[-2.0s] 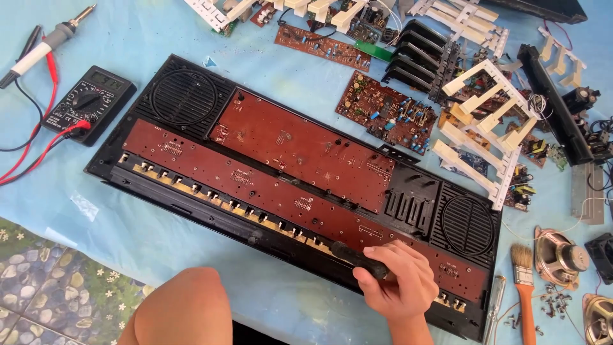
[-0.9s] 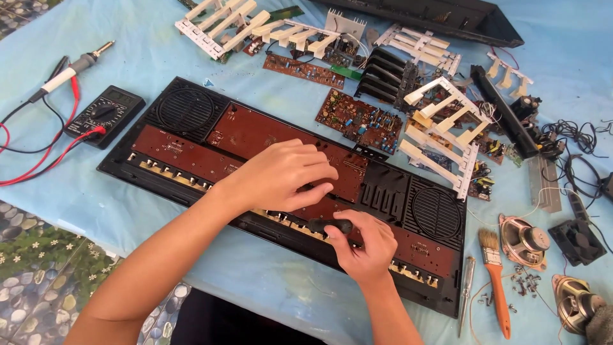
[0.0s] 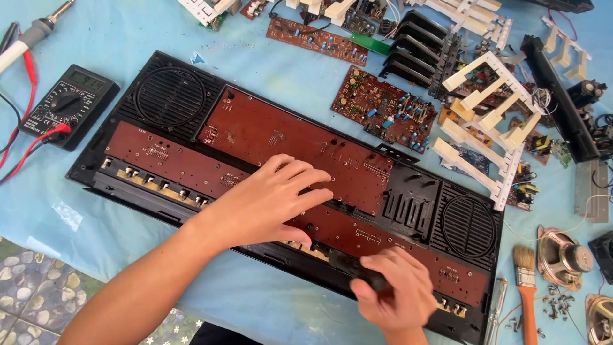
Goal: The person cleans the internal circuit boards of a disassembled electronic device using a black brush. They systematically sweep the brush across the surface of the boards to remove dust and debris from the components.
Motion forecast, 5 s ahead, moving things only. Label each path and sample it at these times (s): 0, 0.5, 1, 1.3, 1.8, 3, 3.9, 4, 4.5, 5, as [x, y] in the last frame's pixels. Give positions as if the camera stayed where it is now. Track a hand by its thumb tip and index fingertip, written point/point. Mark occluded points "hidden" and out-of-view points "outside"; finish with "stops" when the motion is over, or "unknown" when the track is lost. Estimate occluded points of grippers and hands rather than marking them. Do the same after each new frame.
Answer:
black-handled screwdriver: [352, 267] [359, 262] [357, 259] [352, 282] [356, 297] [358, 282] [348, 264] [348, 263] [352, 265] [346, 263]
left hand: [306, 243]/[325, 192] [310, 241]/[329, 205] [313, 233]/[307, 234] [299, 228]/[308, 245] [295, 230]/[308, 248] [306, 236]/[316, 243] [305, 229]/[313, 232] stops
right hand: [357, 287]/[364, 260] [362, 275]/[370, 253] [363, 270]/[369, 251] [356, 300]/[364, 281] [359, 306]/[359, 290] [366, 304]/[375, 273] [358, 281]/[364, 253] [359, 281]/[363, 253] [362, 285]/[367, 254] [357, 279]/[362, 254]

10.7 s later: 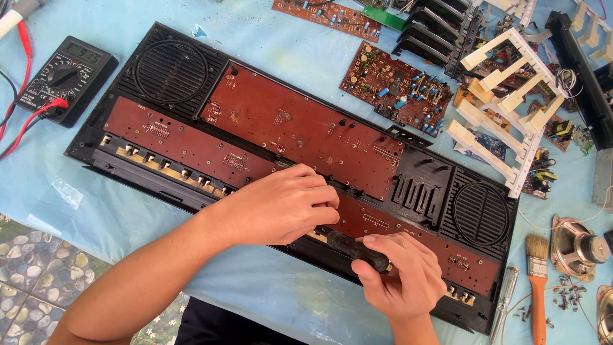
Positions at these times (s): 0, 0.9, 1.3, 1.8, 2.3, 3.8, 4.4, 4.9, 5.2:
left hand: [320, 214]/[324, 220] [320, 216]/[326, 220] [323, 226]/[324, 222] [317, 222]/[329, 225] stops

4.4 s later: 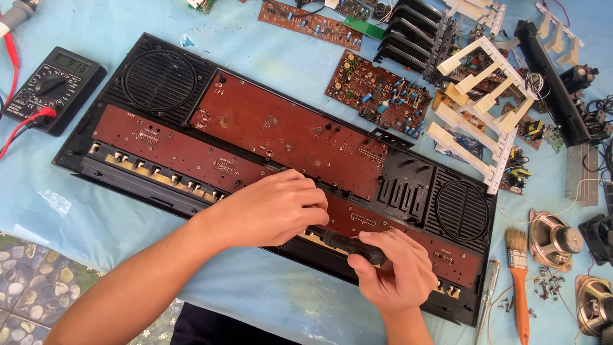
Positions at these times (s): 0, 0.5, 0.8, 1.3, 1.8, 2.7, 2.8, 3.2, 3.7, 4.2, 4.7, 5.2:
black-handled screwdriver: [348, 245] [347, 246] [346, 245] [348, 245] [349, 245] [349, 245] [349, 245] [365, 244] [360, 246] [354, 244] stops
right hand: [354, 264]/[365, 236] [352, 264]/[365, 237] [354, 263]/[366, 235] [352, 263]/[365, 236] [356, 264]/[368, 236] [354, 263]/[368, 236] [355, 263]/[367, 235] [372, 265]/[383, 235] [366, 261]/[377, 236] [361, 258]/[371, 233] [366, 251]/[375, 230] [367, 245]/[373, 234]

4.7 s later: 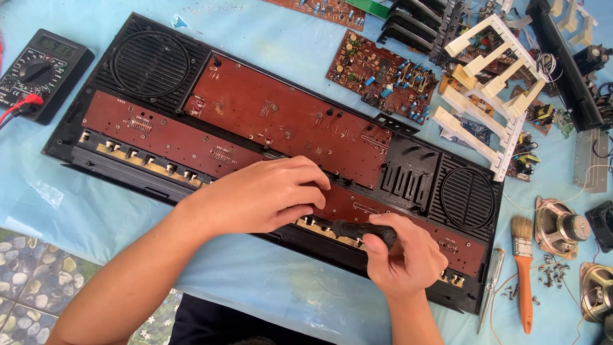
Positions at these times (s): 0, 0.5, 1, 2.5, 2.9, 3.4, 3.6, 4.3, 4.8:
black-handled screwdriver: [357, 230] [357, 232] [356, 231] [352, 238] [346, 240] [344, 229] [343, 230] [342, 225] [405, 230]
left hand: [308, 208]/[313, 206] [309, 214]/[305, 213] [313, 213]/[301, 222] [287, 203]/[307, 218] [293, 205]/[302, 217] [293, 205]/[311, 213] [289, 200]/[313, 212] [295, 207]/[309, 214] [296, 211]/[311, 221]
right hand: [369, 242]/[378, 220] [370, 235]/[375, 224] [369, 233]/[375, 223] [362, 248]/[369, 229] [348, 262]/[354, 236] [353, 243]/[348, 221] [343, 240]/[354, 222] [354, 241]/[353, 218] [412, 258]/[411, 226]

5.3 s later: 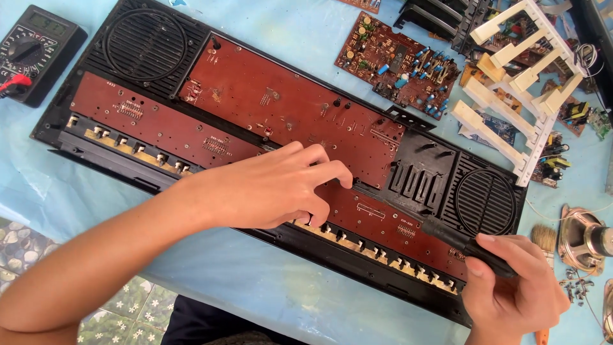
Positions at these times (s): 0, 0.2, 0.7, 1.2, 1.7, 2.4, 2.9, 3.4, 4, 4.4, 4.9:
black-handled screwdriver: [465, 244] [459, 237] [459, 230] [460, 236] [456, 238] [464, 242] [460, 238] [451, 234] [455, 239] [456, 239] [460, 242]
left hand: [306, 204]/[302, 225] [300, 197]/[289, 219] [312, 210]/[303, 224] [301, 207]/[302, 223] [288, 196]/[305, 218] [307, 210]/[301, 222] [297, 200]/[307, 219] [293, 198]/[308, 220] [291, 197]/[305, 222] [292, 196]/[301, 223] [292, 198]/[300, 223]
right hand: [477, 256]/[491, 236] [479, 257]/[493, 238] [483, 255]/[500, 238] [480, 258]/[497, 242] [474, 263]/[494, 249] [481, 267]/[500, 251] [481, 266]/[500, 248] [472, 259]/[490, 243] [474, 262]/[492, 247] [475, 265]/[493, 248] [479, 269]/[497, 251]

